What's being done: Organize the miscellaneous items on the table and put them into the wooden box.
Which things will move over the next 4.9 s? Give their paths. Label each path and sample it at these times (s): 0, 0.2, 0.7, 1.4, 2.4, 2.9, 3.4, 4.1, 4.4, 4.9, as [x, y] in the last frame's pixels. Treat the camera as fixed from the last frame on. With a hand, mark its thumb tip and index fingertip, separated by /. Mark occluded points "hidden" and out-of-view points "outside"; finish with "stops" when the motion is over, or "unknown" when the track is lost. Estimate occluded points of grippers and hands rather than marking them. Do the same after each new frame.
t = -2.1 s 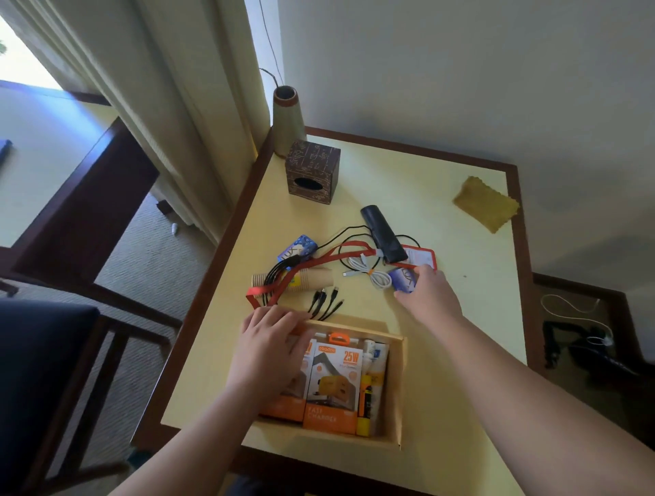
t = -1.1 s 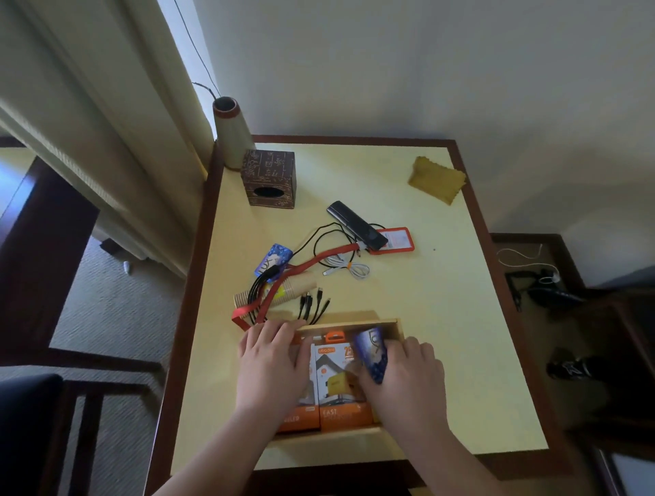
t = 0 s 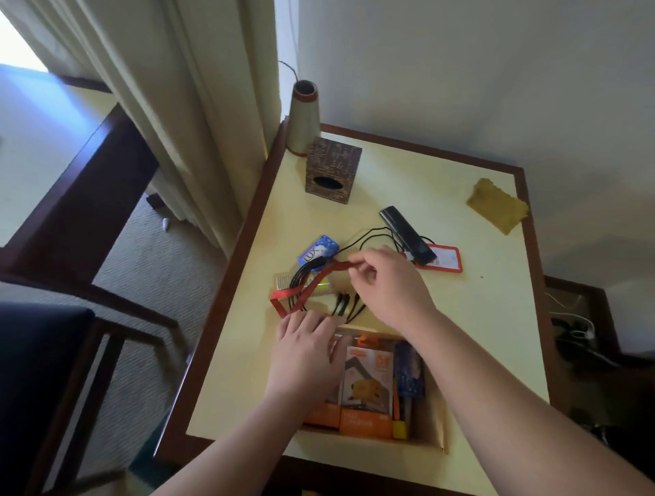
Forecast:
blue Lux soap bar: [318, 252] [313, 255] [317, 257] [394, 345] [402, 421] stops
black remote control: [407, 234] [407, 234] [407, 234] [407, 234] [407, 234] [407, 234] [407, 234] [404, 231] [409, 230] [417, 287]
right hand: [353, 267]/[349, 259] [321, 242]/[307, 237] [324, 253]/[308, 244] [395, 372]/[404, 328] [413, 395]/[399, 362] [403, 416]/[405, 388] [439, 331]/[431, 326] [412, 259]/[423, 239] [422, 257]/[426, 251] [467, 323]/[448, 301]

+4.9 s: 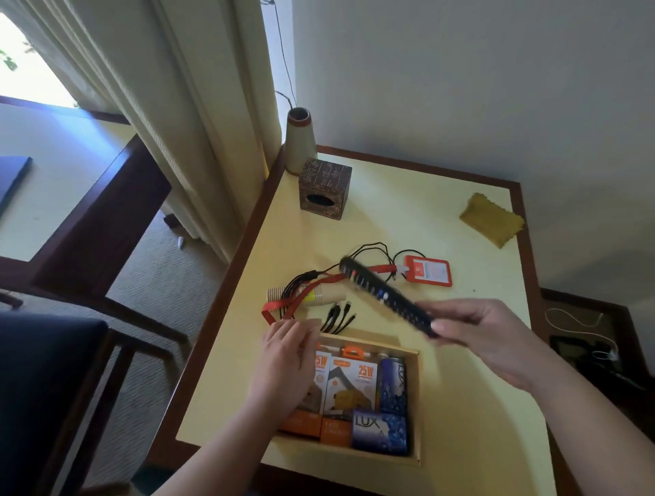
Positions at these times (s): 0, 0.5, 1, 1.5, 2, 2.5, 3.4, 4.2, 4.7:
black remote control: [389, 297] [346, 364] [339, 350] [337, 346] [343, 350] stops
coiled white cable: [379, 287] [379, 287] [379, 287] [379, 287] [379, 287] [379, 283] [420, 362] [401, 389] [401, 396]
left hand: [314, 332]/[319, 323] [331, 356]/[326, 336] [315, 365]/[318, 351] [314, 367]/[318, 351] [316, 369]/[317, 356] [323, 353]/[315, 331] stops
right hand: [433, 330]/[416, 309] [370, 384]/[357, 363] [367, 388]/[363, 361] [354, 379]/[346, 343] [394, 330]/[385, 327] [386, 293]/[388, 284] [412, 379]/[418, 388] [398, 391]/[414, 397] [416, 306]/[420, 271]

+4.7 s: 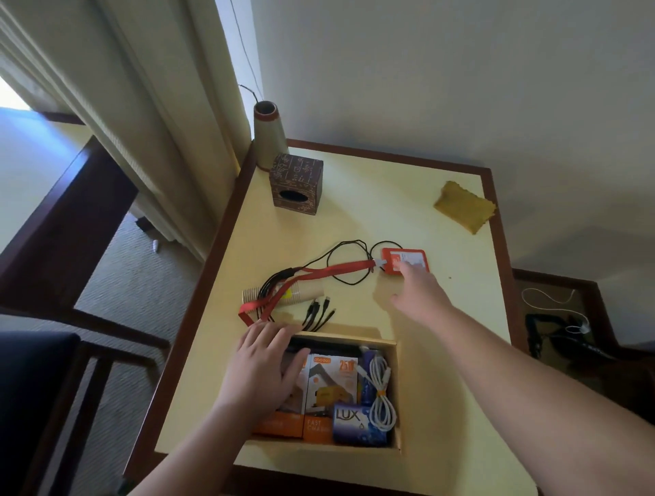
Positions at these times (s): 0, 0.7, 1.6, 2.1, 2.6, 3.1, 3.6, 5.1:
red badge holder with lanyard: [405, 261] [403, 260] [406, 60] outside outside hidden outside outside
left hand: [304, 350]/[295, 328] [310, 352]/[301, 327] [393, 72]/outside outside outside unknown
right hand: [394, 297]/[396, 262] [421, 265]/[410, 266] [417, 69]/[401, 35] outside unknown

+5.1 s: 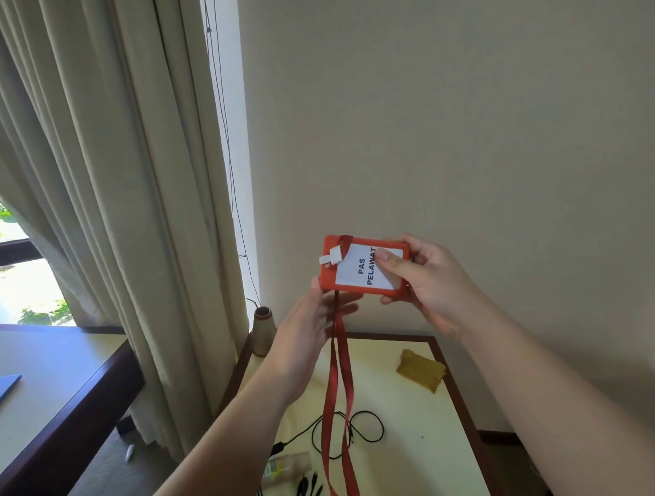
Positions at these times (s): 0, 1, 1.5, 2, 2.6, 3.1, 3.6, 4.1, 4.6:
red badge holder with lanyard: [364, 266] [355, 341] [363, 308] [365, 299] [352, 369] [317, 489] outside outside outside
left hand: [319, 280]/[349, 288] [346, 278]/[340, 304] [344, 331]/[337, 340] [341, 352]/[335, 350] [350, 371]/[341, 387] [322, 457]/[313, 474] outside outside outside
right hand: [376, 252]/[372, 250] [361, 327]/[359, 329] [377, 294]/[369, 291] [375, 287]/[376, 290] [357, 358]/[354, 356] [329, 476]/[326, 471] outside outside [327, 485]/[322, 483]

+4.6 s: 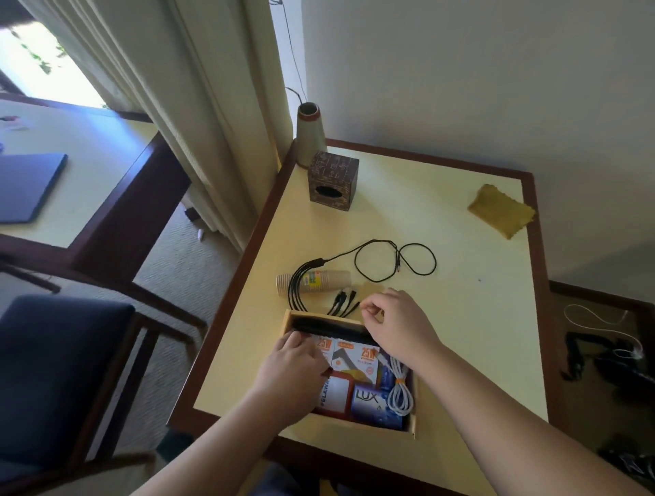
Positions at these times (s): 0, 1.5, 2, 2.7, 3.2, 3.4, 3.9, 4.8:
red badge holder with lanyard: [333, 395] [318, 384] [318, 384] [318, 384] hidden hidden hidden hidden
stack of paper cups: [314, 281] [358, 303] [324, 348] [332, 353] hidden hidden hidden hidden
black multi-head charging cable: [325, 260] [323, 239] [343, 226] [411, 193] [403, 87] [458, 35] outside outside
left hand: [328, 383]/[329, 358] [302, 263]/[302, 265] [322, 252]/[324, 259] [381, 188]/[390, 201] [331, 84]/[330, 111] outside outside outside
right hand: [366, 310]/[361, 306] [396, 335]/[391, 304] [355, 373]/[354, 345] [401, 205]/[402, 198] [575, 16]/[553, 70] outside outside outside

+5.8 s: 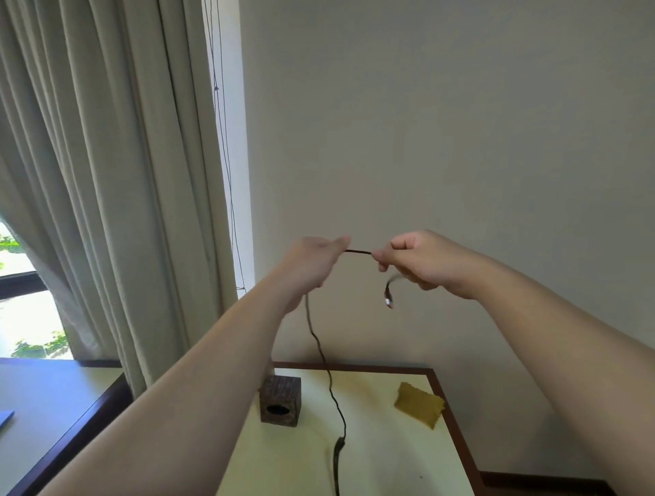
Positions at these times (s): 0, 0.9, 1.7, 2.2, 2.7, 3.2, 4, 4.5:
black multi-head charging cable: [317, 340] [288, 354] [353, 264] [329, 277] [363, 290] [337, 258] [359, 328] [370, 269]
left hand: [346, 233]/[339, 257] [344, 253]/[346, 283] [336, 273]/[325, 308] [329, 237]/[318, 270] [348, 284]/[347, 325] [325, 260]/[325, 297] [331, 320]/[323, 310] [327, 301]/[329, 297]
right hand: [374, 248]/[383, 270] [345, 259]/[351, 282] [359, 196]/[350, 208] [337, 260]/[328, 288] [359, 245]/[357, 266] [352, 221]/[366, 243] [340, 314]/[371, 335] [371, 251]/[399, 264]

